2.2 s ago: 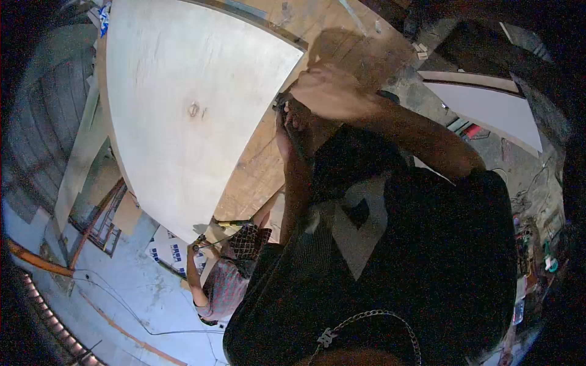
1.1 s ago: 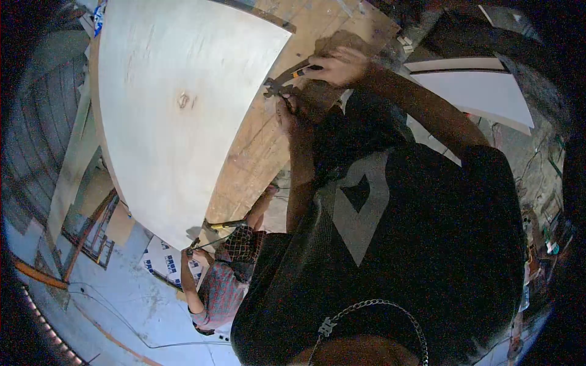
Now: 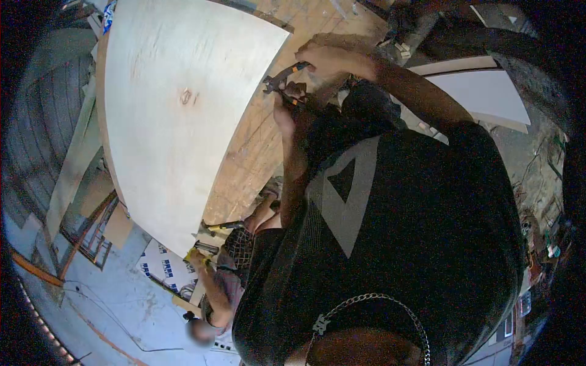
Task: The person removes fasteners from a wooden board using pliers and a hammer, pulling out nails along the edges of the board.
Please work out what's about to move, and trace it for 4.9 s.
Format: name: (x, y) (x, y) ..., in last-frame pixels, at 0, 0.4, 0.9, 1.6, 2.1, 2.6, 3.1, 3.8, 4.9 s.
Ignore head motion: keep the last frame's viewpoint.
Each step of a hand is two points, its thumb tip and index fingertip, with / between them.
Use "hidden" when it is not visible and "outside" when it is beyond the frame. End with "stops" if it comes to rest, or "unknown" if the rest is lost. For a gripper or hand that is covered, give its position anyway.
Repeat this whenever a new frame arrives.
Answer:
black pincers with orange-banded handles: (286, 81) (286, 82) (286, 82) (289, 89) (286, 93) (287, 95) (289, 90) stops
left hand: (274, 86)/(287, 86) (267, 88)/(286, 85) (268, 88)/(286, 86) (277, 89)/(287, 88) (277, 93)/(285, 91) (279, 93)/(281, 85) (286, 93)/(279, 81) (238, 114)/(233, 124) (260, 85)/(229, 88)
right hand: (307, 66)/(302, 57) (303, 72)/(303, 64) (300, 73)/(304, 63) (311, 85)/(310, 77) (300, 98)/(302, 93) (301, 115)/(296, 93) (307, 115)/(295, 89) (312, 109)/(305, 97) (314, 103)/(300, 87)

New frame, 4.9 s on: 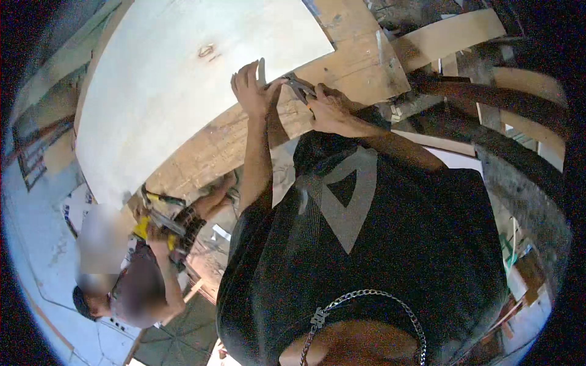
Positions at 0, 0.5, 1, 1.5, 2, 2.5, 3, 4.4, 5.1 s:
black pincers with orange-banded handles: (302, 91) (298, 96) (297, 97) (296, 95) (296, 94) (299, 90) (300, 87) (301, 110) (379, 107)
left hand: (284, 76)/(258, 61) (286, 76)/(270, 58) (285, 78)/(269, 59) (284, 77)/(268, 58) (283, 80)/(269, 59) (284, 78)/(270, 59) (284, 78)/(273, 60) (281, 76)/(269, 58) (281, 79)/(269, 68)
right hand: (318, 114)/(313, 96) (302, 123)/(307, 107) (298, 120)/(305, 101) (297, 119)/(303, 102) (299, 115)/(304, 99) (308, 108)/(312, 94) (320, 108)/(311, 92) (315, 134)/(310, 109) (376, 126)/(375, 114)

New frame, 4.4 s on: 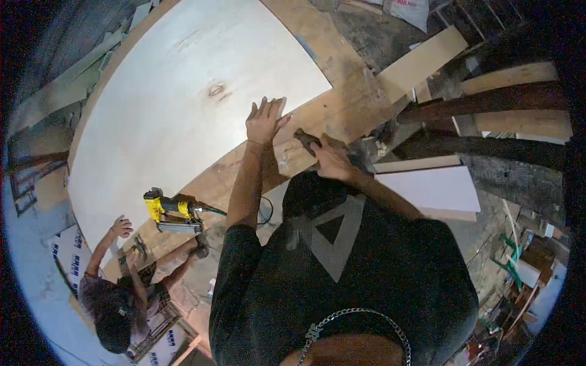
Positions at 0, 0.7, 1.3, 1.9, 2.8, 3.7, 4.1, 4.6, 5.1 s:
black pincers with orange-banded handles: (309, 144) (373, 133) (379, 120) (378, 117) (319, 125) (294, 156) (233, 188) (236, 183) (236, 183)
left hand: (290, 112)/(279, 95) (290, 115)/(280, 105) (294, 113)/(289, 116) (292, 114)/(287, 116) (314, 191)/(304, 188) (320, 197)/(322, 194) (378, 231)/(380, 219) (375, 239)/(375, 235) (335, 278)/(337, 275)
right hand: (322, 164)/(316, 141) (374, 151)/(371, 140) (387, 138)/(377, 125) (385, 134)/(375, 118) (335, 126)/(328, 119) (307, 160)/(299, 158) (249, 186)/(237, 185) (269, 223)/(264, 223) (189, 259)/(182, 253)

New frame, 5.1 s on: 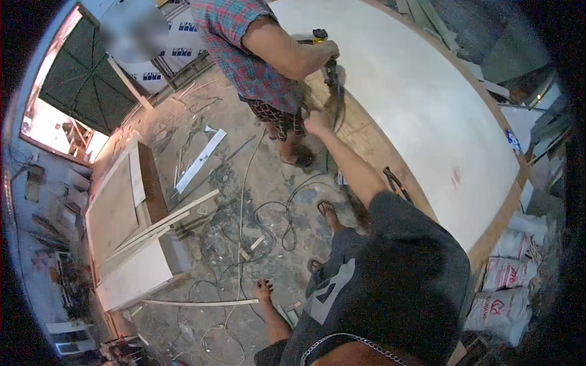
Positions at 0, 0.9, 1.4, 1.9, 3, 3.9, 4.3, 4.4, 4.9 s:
claw hammer with yellow and black handle: hidden (292, 68) (297, 66) (306, 110) (433, 277) (442, 272) (449, 268) (449, 268) (441, 274)
left hand: (263, 276)/(264, 278) (264, 162)/(263, 162) (312, 52)/(312, 51) (366, 60)/(369, 61) (424, 218)/(425, 208) (431, 209)/(437, 199) (433, 211)/(439, 202) (434, 212)/(440, 203) (438, 216)/(441, 204)
right hand: (307, 121)/(311, 115) (310, 103)/(316, 100) (308, 93)/(314, 90) (308, 117)/(317, 117) (430, 283)/(436, 278) (442, 276)/(445, 268) (446, 274)/(449, 266) (447, 274)/(450, 265) (441, 279)/(446, 270)

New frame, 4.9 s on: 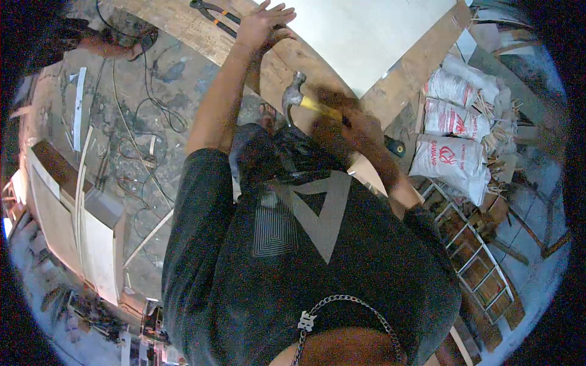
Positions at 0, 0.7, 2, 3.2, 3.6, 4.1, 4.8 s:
claw hammer with yellow and black handle: (331, 113) (358, 137) (346, 122) (338, 108) (338, 108) (335, 111) (344, 111)
left hand: (294, 30)/(294, 12) (315, 63)/(311, 55) (313, 67)/(312, 61) (326, 46)/(314, 60) (322, 43)/(307, 56) (317, 38)/(305, 48) (320, 41)/(315, 58)
right hand: (336, 120)/(342, 106) (360, 147)/(366, 141) (349, 129)/(356, 120) (341, 115)/(350, 106) (341, 114)/(349, 106) (340, 116)/(347, 106) (349, 119)/(356, 107)

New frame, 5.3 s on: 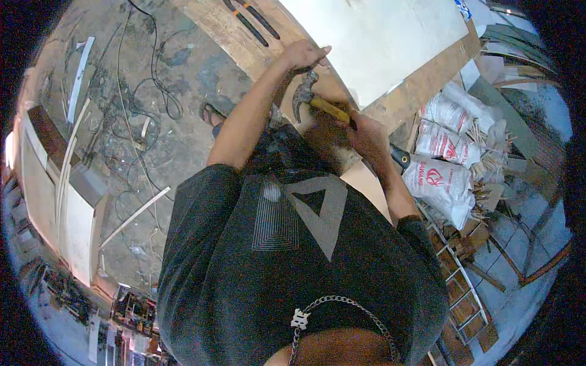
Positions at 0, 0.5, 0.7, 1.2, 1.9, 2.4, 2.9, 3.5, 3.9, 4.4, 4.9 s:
claw hammer with yellow and black handle: (340, 114) (332, 120) (342, 111) (342, 111) (335, 112) (341, 111) (340, 112) (346, 137) (349, 145) (360, 163) (353, 157)
left hand: (333, 49)/(321, 61) (332, 49)/(316, 59) (330, 49)/(312, 54) (332, 51)/(316, 53) (334, 50)/(317, 55) (333, 51)/(313, 53) (333, 50)/(317, 53) (335, 68)/(328, 65) (330, 68)/(326, 65) (326, 66)/(325, 59) (321, 66)/(316, 67)
right hand: (344, 121)/(350, 112) (340, 125)/(347, 119) (345, 120)/(350, 113) (343, 121)/(350, 114) (339, 120)/(344, 110) (337, 122)/(343, 112) (344, 126)/(349, 115) (350, 146)/(356, 137) (350, 151)/(357, 145) (361, 173)/(364, 168) (359, 165)/(361, 158)

